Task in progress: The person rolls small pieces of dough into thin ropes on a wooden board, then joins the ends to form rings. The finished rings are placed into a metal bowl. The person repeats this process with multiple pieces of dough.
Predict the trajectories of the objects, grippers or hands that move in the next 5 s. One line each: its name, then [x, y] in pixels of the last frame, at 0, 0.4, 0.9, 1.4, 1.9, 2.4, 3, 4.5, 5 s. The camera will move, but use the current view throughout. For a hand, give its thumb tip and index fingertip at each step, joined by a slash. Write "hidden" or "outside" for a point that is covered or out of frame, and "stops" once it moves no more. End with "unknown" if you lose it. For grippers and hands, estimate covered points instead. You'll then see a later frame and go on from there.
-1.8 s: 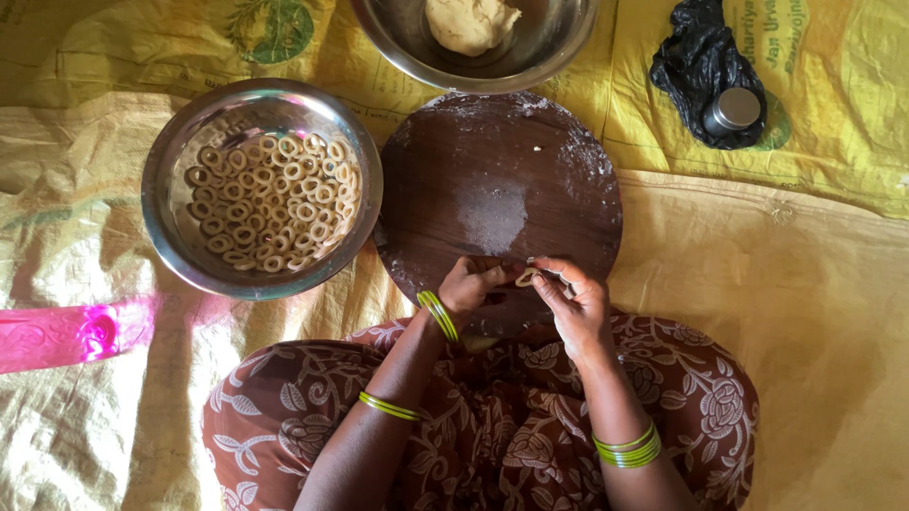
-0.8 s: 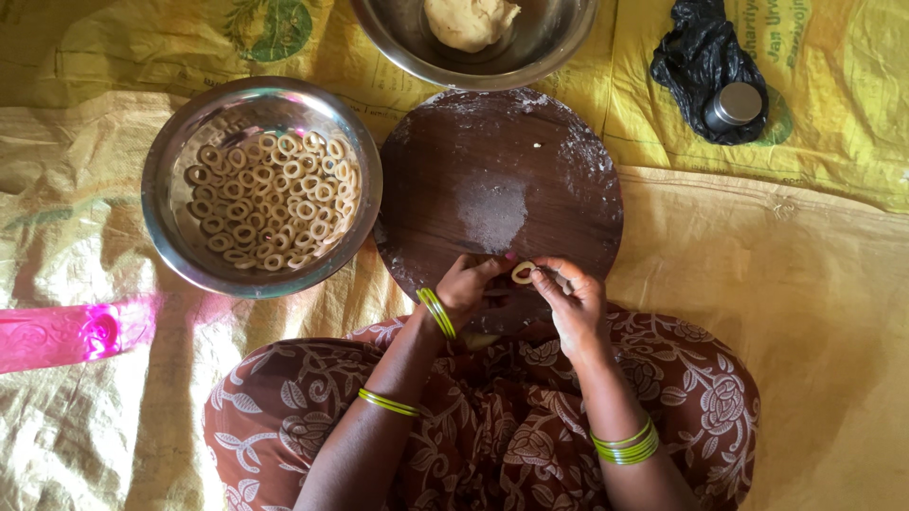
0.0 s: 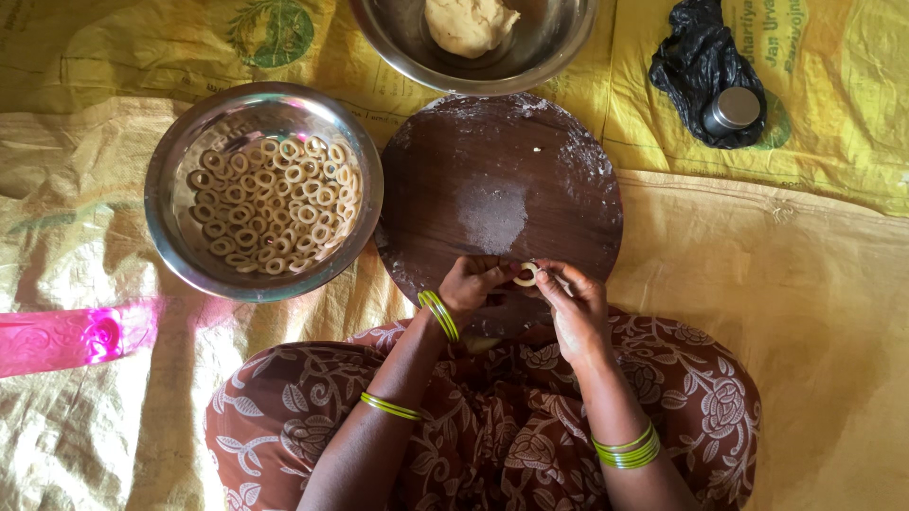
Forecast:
small dough ring: [527, 274] [523, 274] [522, 275] [528, 268] [526, 268] [529, 271] [511, 275] [497, 276] hidden
left hand: [512, 267]/[520, 272] [514, 264]/[520, 270] [515, 267]/[519, 270] [509, 262]/[515, 251] [510, 272]/[515, 247] [504, 259]/[515, 246] [466, 239]/[463, 221] [504, 267]/[506, 256] [438, 180]/[444, 165]
right hand: [541, 278]/[538, 271] [538, 279]/[536, 275] [533, 279]/[535, 269] [541, 274]/[543, 263] [542, 273]/[544, 263] [539, 273]/[543, 259] [541, 270]/[540, 257] [503, 288]/[512, 263] [475, 282]/[487, 246]

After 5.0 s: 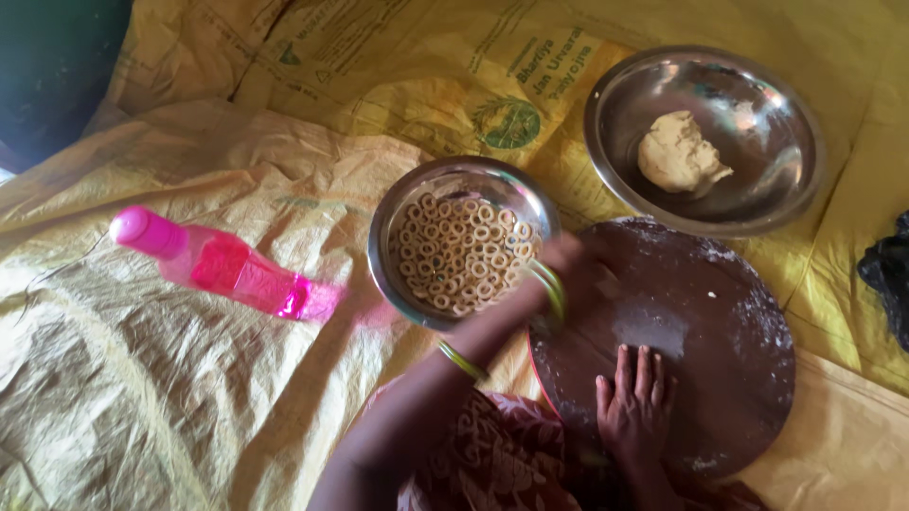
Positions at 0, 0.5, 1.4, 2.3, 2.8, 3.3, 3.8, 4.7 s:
left hand: [603, 273]/[612, 263] [441, 208]/[443, 198] [472, 247]/[473, 244] outside outside outside/[628, 508] [610, 393]/[597, 388] [634, 208]/[606, 218]
right hand: [602, 380]/[626, 350] [596, 364]/[621, 326] [588, 362]/[612, 326] outside/[710, 500] [742, 509]/[735, 507] [696, 441]/[691, 437] [611, 393]/[655, 360] [614, 356]/[656, 328]

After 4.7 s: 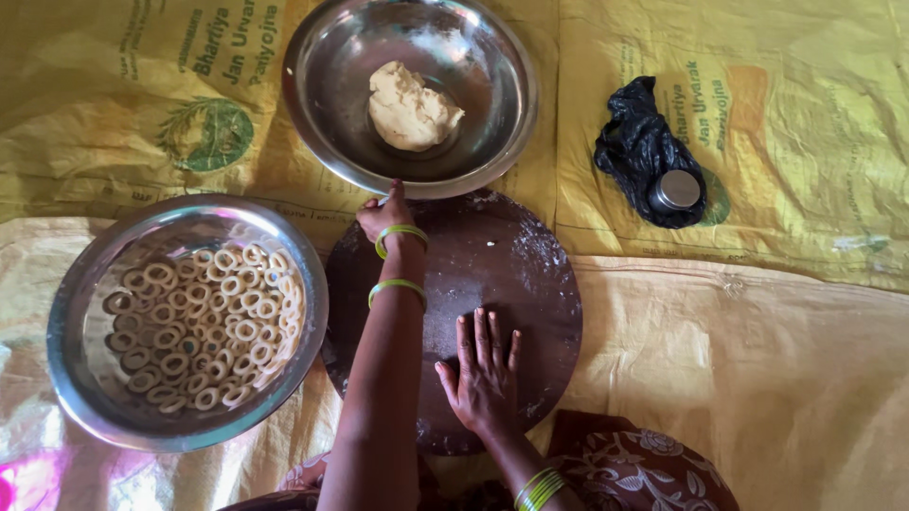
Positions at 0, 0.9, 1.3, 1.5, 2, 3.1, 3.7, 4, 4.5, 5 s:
smaller piece of dough: hidden hidden hidden hidden hidden [481, 125] [520, 351] [541, 318] [477, 336] [474, 333]
large lump of dough: [412, 108] [412, 108] [412, 108] [395, 92] [392, 88] [424, 116] stops
left hand: [402, 181]/[381, 201] [414, 190]/[351, 206] [403, 185]/[356, 200] [398, 177]/[351, 191] [391, 167]/[350, 185] [396, 180]/[350, 193] [416, 272]/[384, 234] [420, 340]/[394, 294] [426, 381]/[398, 327] [430, 387]/[394, 327]
right hand: [440, 363]/[465, 316] [522, 170]/[541, 149] [396, 111]/[372, 22] [380, 114]/[365, 38] [371, 86]/[378, 38] [500, 135]/[495, 120] [558, 341]/[529, 322] [517, 339]/[550, 294] [526, 340]/[513, 316] [633, 376]/[597, 354]

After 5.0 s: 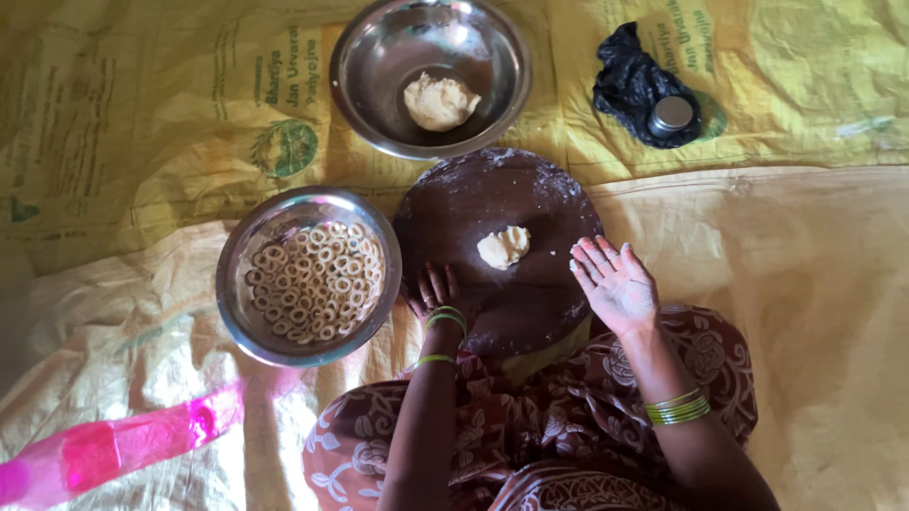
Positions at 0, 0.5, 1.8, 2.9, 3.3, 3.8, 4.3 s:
left hand: [480, 307]/[445, 265] [482, 308]/[452, 268] [524, 310]/[521, 300] [510, 302]/[507, 285] [508, 299]/[504, 279] [509, 302]/[500, 283] [505, 310]/[490, 278]
right hand: [626, 246]/[599, 240] [608, 253]/[589, 248] [566, 281]/[539, 280] [562, 256]/[559, 246] [550, 267]/[550, 265] [528, 307]/[519, 295] [540, 274]/[533, 265]

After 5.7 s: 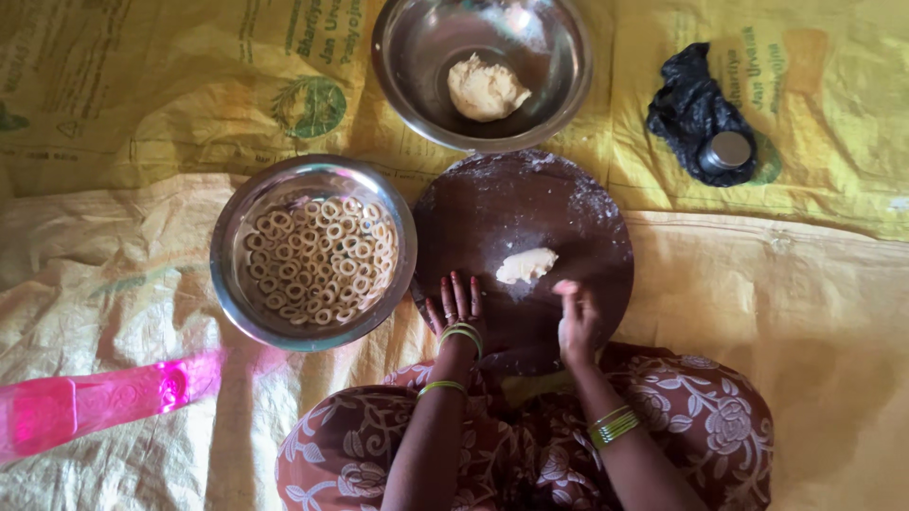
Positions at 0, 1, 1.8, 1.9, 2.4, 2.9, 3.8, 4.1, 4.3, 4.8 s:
smaller piece of dough: [527, 265] [508, 228] [498, 220] [497, 220] [501, 231] [508, 224] [513, 271] [517, 237] [518, 208] [517, 193]
left hand: [477, 324]/[472, 277] [498, 321]/[465, 265] [481, 304]/[467, 257] [485, 307]/[464, 256] [479, 307]/[462, 258] [465, 300]/[463, 256] [482, 329]/[463, 263] [476, 322]/[466, 264] [469, 312]/[464, 259] [470, 305]/[467, 259]
right hand: [562, 285]/[559, 277] [499, 248]/[509, 212] [490, 202]/[526, 183] [491, 170]/[534, 152] [484, 242]/[506, 202] [483, 211]/[518, 182] [486, 313]/[487, 276] [481, 249]/[497, 213] [492, 186]/[529, 161] [477, 169]/[507, 136]

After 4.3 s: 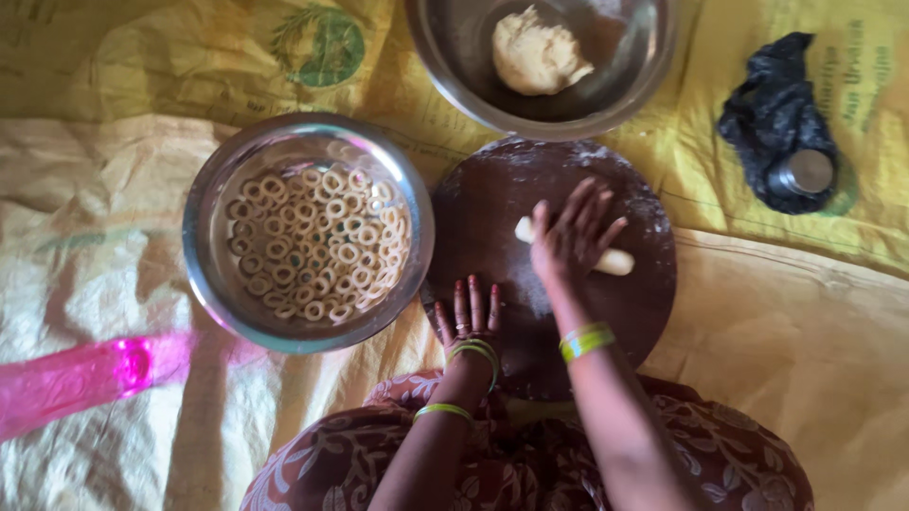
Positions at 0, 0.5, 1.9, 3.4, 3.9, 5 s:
smaller piece of dough: [574, 247] [583, 234] [571, 266] [571, 281] [535, 309] [534, 325]
left hand: [489, 345]/[492, 284] [491, 336]/[495, 283] [485, 343]/[492, 292] [483, 343]/[496, 289] [501, 343]/[498, 293] [488, 356]/[498, 302]
right hand: [542, 204]/[592, 180] [530, 185]/[574, 148] [602, 202]/[642, 178] [593, 226]/[637, 201] [519, 334]/[544, 289] outside

